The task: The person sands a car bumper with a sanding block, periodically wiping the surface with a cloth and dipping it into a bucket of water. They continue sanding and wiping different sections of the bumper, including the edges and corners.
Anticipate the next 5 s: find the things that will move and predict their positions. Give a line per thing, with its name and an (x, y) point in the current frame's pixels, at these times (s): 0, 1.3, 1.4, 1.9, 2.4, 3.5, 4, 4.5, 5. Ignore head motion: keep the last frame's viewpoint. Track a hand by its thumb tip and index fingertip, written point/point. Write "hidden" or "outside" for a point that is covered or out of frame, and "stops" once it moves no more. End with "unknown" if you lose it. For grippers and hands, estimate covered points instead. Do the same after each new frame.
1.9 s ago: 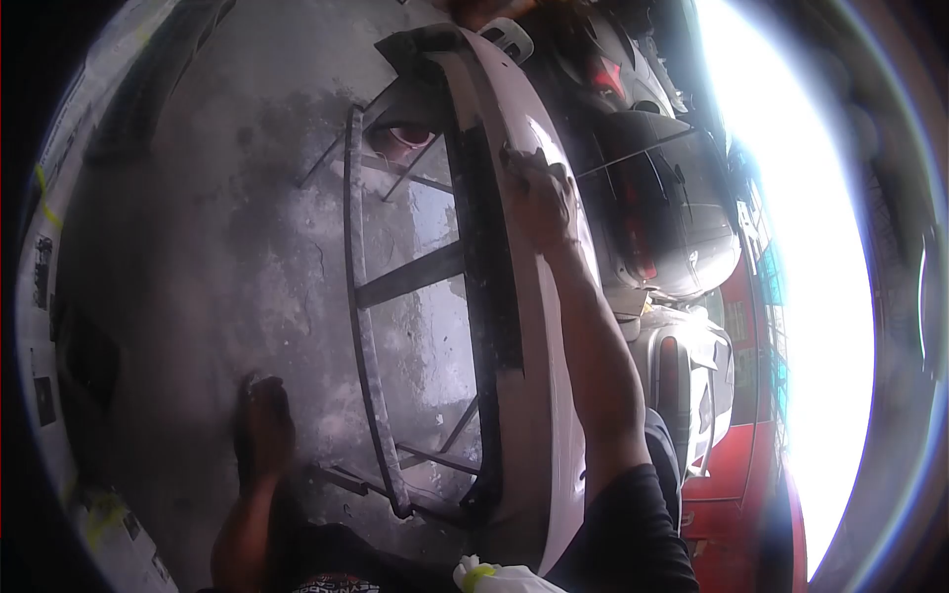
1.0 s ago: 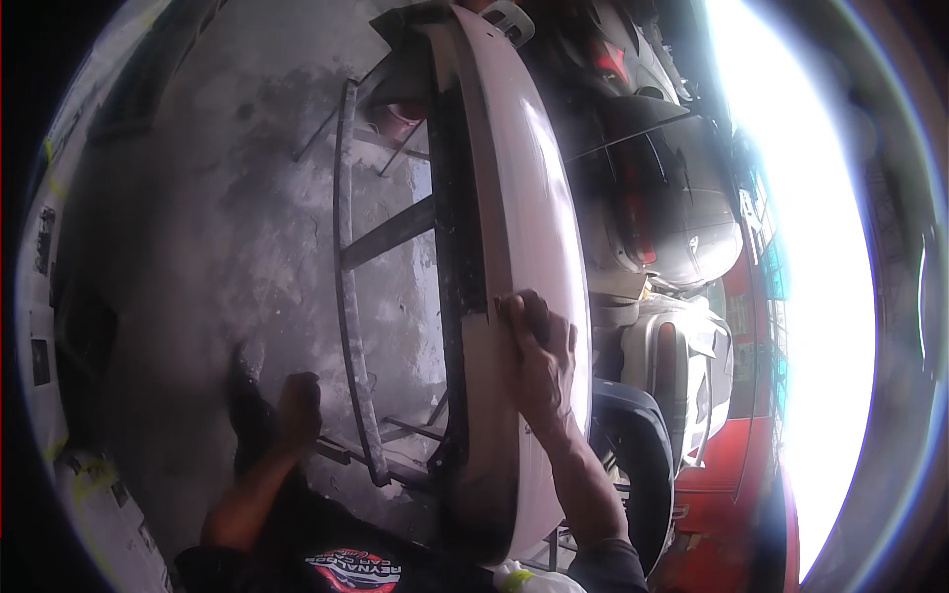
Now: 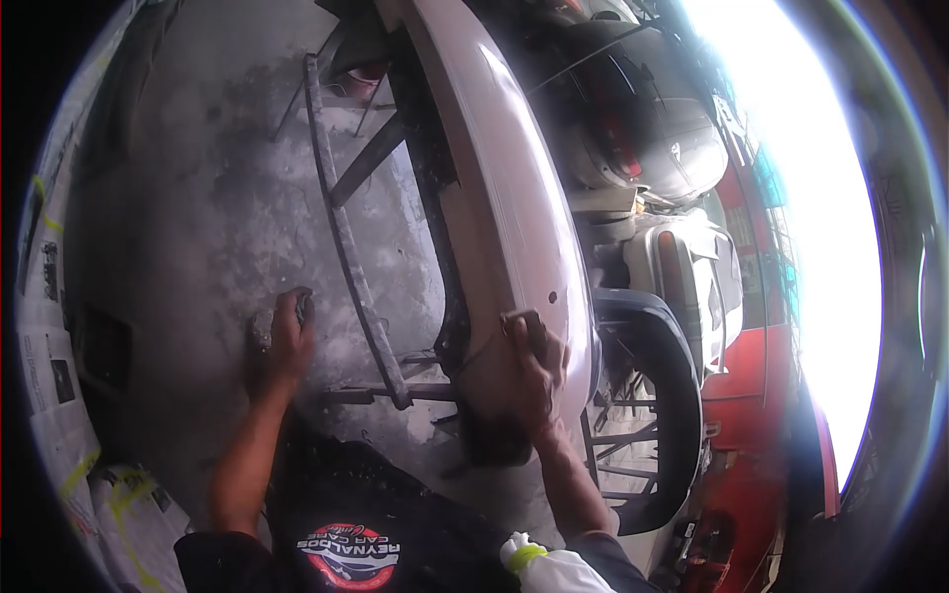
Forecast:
sanding block with sandpaper: (520, 326) outside outside (515, 254) outside (470, 84) outside outside (439, 16)
small blue cloth: (304, 305) hidden hidden hidden hidden hidden hidden hidden (311, 38)
left hand: (307, 301)/(305, 293) (236, 165)/(238, 164) (234, 173)/(235, 171) (309, 201)/(315, 193) (299, 167)/(302, 165) (296, 122)/(301, 116) (298, 106)/(301, 101) (255, 59)/(256, 61) (314, 35)/(314, 36)
right hand: (509, 360)/(517, 326) outside outside (510, 277)/(515, 239) (413, 2)/outside (459, 101)/(465, 75) outside outside (430, 28)/(434, 12)

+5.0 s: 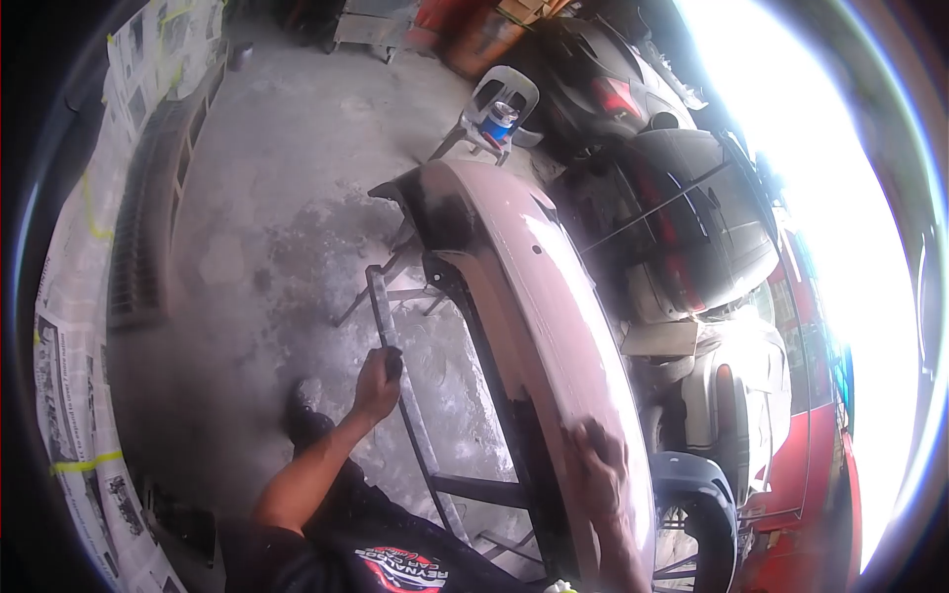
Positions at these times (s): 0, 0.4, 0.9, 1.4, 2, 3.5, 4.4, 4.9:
sanding block with sandpaper: (584, 434) (540, 319) (434, 145) (414, 157) (558, 379) (539, 300) outside outside
small blue cloth: (393, 362) (392, 256) (403, 216) (406, 221) hidden (394, 228) (455, 163) (576, 415)
left hand: (397, 360)/(396, 353) (403, 244)/(396, 249) (417, 208)/(409, 212) (420, 217)/(409, 218) (414, 210)/(406, 229) (413, 227)/(399, 215) (456, 165)/(462, 156) (567, 413)/(597, 404)
right hand: (573, 456)/(578, 429) (536, 344)/(527, 312) (434, 153)/(432, 146) (412, 159)/(412, 161) (552, 401)/(554, 371) (527, 325)/(531, 297) outside outside

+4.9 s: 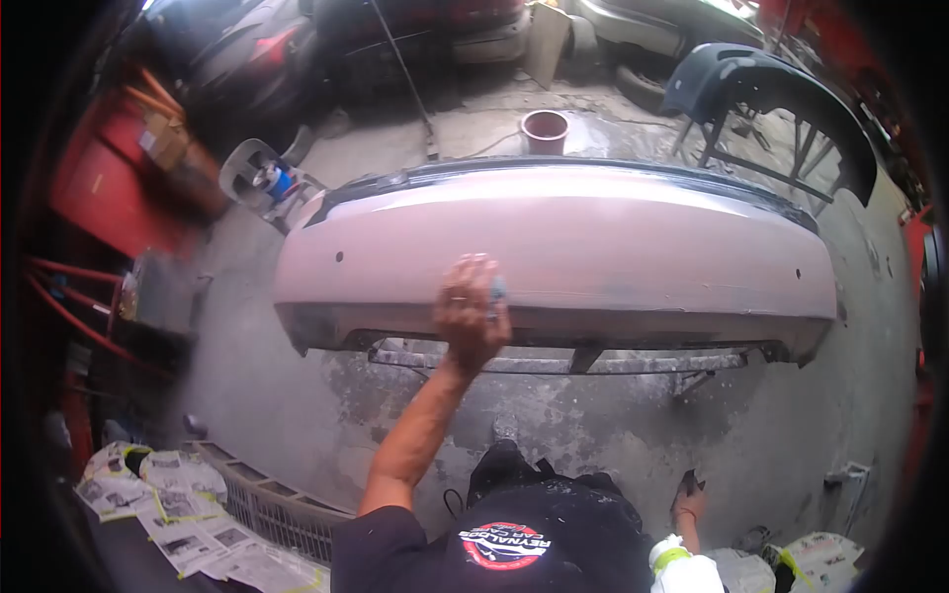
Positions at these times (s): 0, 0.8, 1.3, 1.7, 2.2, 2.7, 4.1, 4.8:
sanding block with sandpaper: (691, 483) (780, 499) (842, 440) (854, 378) (856, 273) (832, 253) (840, 261) (826, 261)
small blue cloth: (497, 289) hidden hidden hidden (837, 314) (705, 287) (834, 311) (672, 285)
left hand: (492, 296)/(492, 261) (832, 328)/(839, 309) (831, 328)/(830, 309) unknown
right hand: (682, 484)/(692, 472) (775, 499)/(783, 494) (837, 442)/(838, 439) unknown

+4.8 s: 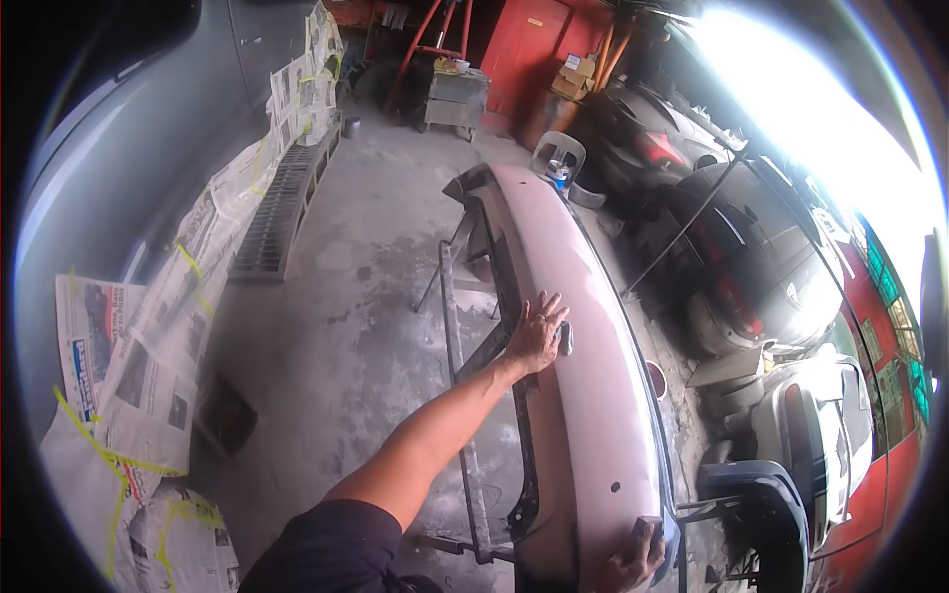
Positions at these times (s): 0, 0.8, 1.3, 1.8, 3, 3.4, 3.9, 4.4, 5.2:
sanding block with sandpaper: (645, 535) (610, 402) (581, 323) (574, 290) (411, 374) (323, 469) (336, 486) (347, 499) (410, 168)
small blue cloth: (564, 338) (504, 192) (483, 169) (446, 184) (404, 360) hidden hidden hidden (398, 167)
left hand: (558, 335)/(564, 310) (502, 193)/(502, 181) (481, 170)/(481, 172) (447, 182)/(446, 182) (369, 181)/(373, 195) (347, 134)/(356, 133) (333, 102)/(331, 132) (342, 149)/(355, 152) (399, 159)/(400, 176)
right hand: (628, 544)/(650, 523) (635, 426)/(643, 403) (566, 329)/(576, 318) (584, 281)/(593, 287) (395, 364)/(414, 367) (323, 461)/(329, 475) (325, 477)/(324, 488) (336, 493)/(342, 502) (391, 173)/(402, 162)

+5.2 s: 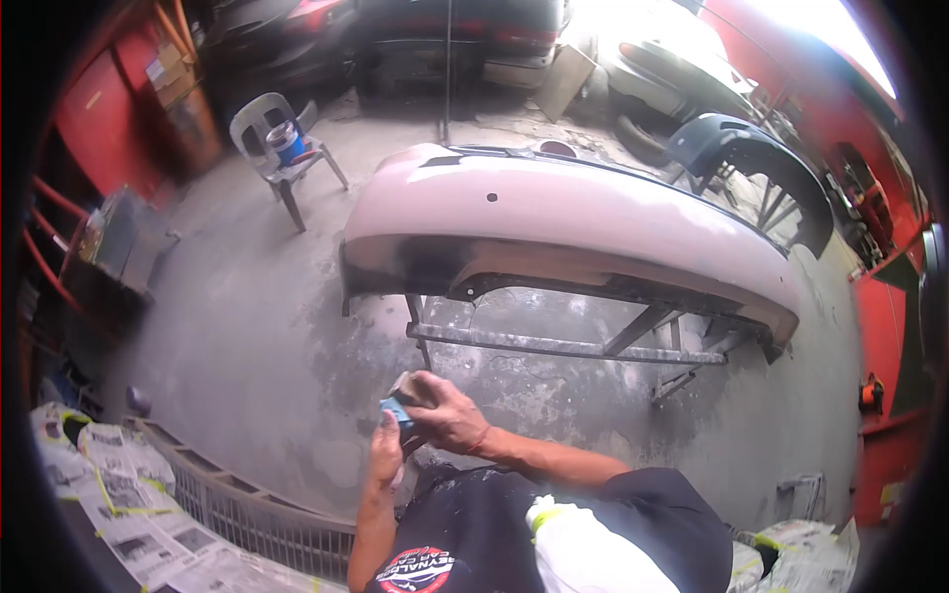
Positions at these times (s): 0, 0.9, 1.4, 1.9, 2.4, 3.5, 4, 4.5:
sanding block with sandpaper: (411, 391) (381, 169) (402, 186) hidden hidden (257, 364) (254, 402) (254, 431)
small blue cloth: (396, 412) (274, 259) (347, 241) (376, 253) (371, 275) (415, 156) (382, 211) (532, 242)
left hand: (384, 411)/(409, 407) (274, 256)/(273, 255) (347, 243)/(348, 243) (374, 255)/(376, 251) (372, 276)/(372, 278) (393, 171)/(413, 160) (354, 220)/(369, 223) (502, 253)/(520, 258)
right hand: (419, 428)/(402, 408) (381, 187)/(382, 149) (394, 197)/(410, 176) (392, 234)/(414, 228) (426, 234)/(452, 230) (259, 354)/(265, 363) (222, 332)/(220, 331) (258, 417)/(260, 431)

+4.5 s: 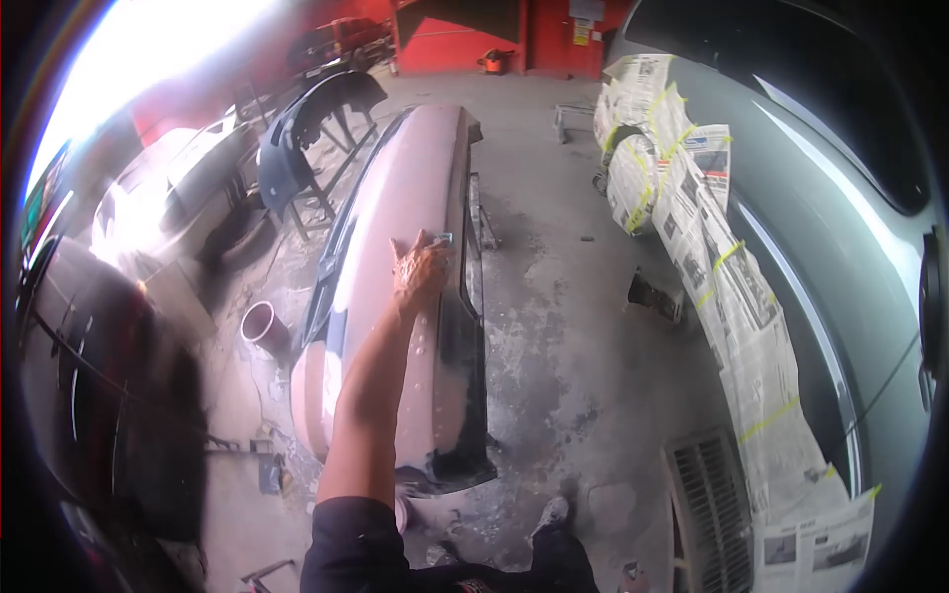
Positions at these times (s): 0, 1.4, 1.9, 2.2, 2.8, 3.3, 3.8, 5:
sanding block with sandpaper: (630, 572) (532, 345) (629, 347) (603, 304) (521, 196) (456, 166) (445, 174) (433, 226)
small blue cloth: (442, 240) (367, 360) (411, 204) (430, 156) (414, 215) (385, 390) (390, 393) (383, 401)
left hand: (448, 268)/(452, 255) (409, 381)/(374, 364) (442, 225)/(431, 198) (459, 167)/(445, 155) (450, 203)/(419, 204) (398, 374)/(373, 378) (398, 382)/(379, 381) (394, 392)/(379, 386)
right hand: (614, 575)/(626, 569) (532, 354)/(527, 338) (625, 355)/(630, 351) (601, 310)/(604, 309) (520, 205)/(514, 194) (453, 176)/(450, 162) (446, 186)/(437, 171) (440, 234)/(425, 224)

